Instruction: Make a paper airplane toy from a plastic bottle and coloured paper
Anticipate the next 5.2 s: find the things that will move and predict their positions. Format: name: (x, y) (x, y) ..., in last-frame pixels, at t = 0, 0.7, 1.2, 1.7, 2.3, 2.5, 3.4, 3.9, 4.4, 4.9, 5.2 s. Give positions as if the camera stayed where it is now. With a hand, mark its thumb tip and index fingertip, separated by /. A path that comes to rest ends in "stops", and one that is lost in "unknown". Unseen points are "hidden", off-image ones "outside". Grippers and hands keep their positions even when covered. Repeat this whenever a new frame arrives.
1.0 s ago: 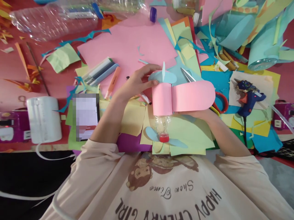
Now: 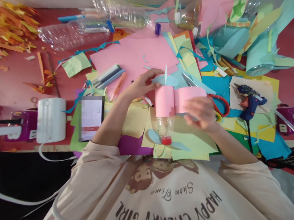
plastic bottle airplane with pink and blue paper: (165, 104) (163, 96) (168, 78) (171, 64) (168, 45) stops
pink paper wing with blue edge strip: hidden hidden (126, 55) (162, 90) (187, 99) (182, 116) (177, 115) (177, 116) (176, 115) (172, 112) (170, 110)
dark blue hot glue gun: (253, 100) (253, 100) (253, 100) (253, 100) (253, 100) (253, 100) (253, 100) (252, 100) (269, 99) (239, 99) (218, 99)
beige paper mat: (252, 95) (252, 95) (252, 95) (252, 95) (252, 95) (252, 95) (252, 95) (252, 95) (258, 89) (250, 89) (244, 89)
left hand: (161, 86)/(164, 75) (148, 73)/(150, 65) (110, 46)/(104, 43) (168, 104)/(181, 100) (176, 114)/(174, 114) (165, 94)/(173, 91) (176, 104)/(175, 110) (176, 105)/(175, 112) (177, 104)/(172, 112) (174, 101)/(167, 110) (170, 99)/(175, 97)
right hand: (187, 115)/(181, 111) (172, 124)/(159, 124) (180, 108)/(164, 107) (180, 110)/(173, 106) (207, 87)/(203, 82) (188, 100)/(188, 98) (251, 109)/(255, 111) (243, 110)/(251, 111) (251, 109)/(260, 105) unknown

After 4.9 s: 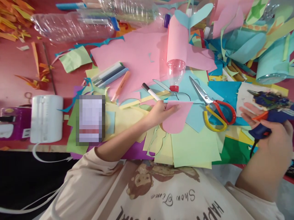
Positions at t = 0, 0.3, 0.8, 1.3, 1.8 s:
dark blue hot glue gun: (254, 111) (232, 110) (216, 110) (210, 114) (210, 114)
left hand: (179, 106)/(171, 115) (176, 104)/(180, 101) (169, 104)/(177, 95) (163, 107)/(178, 96) (164, 106)/(178, 97)

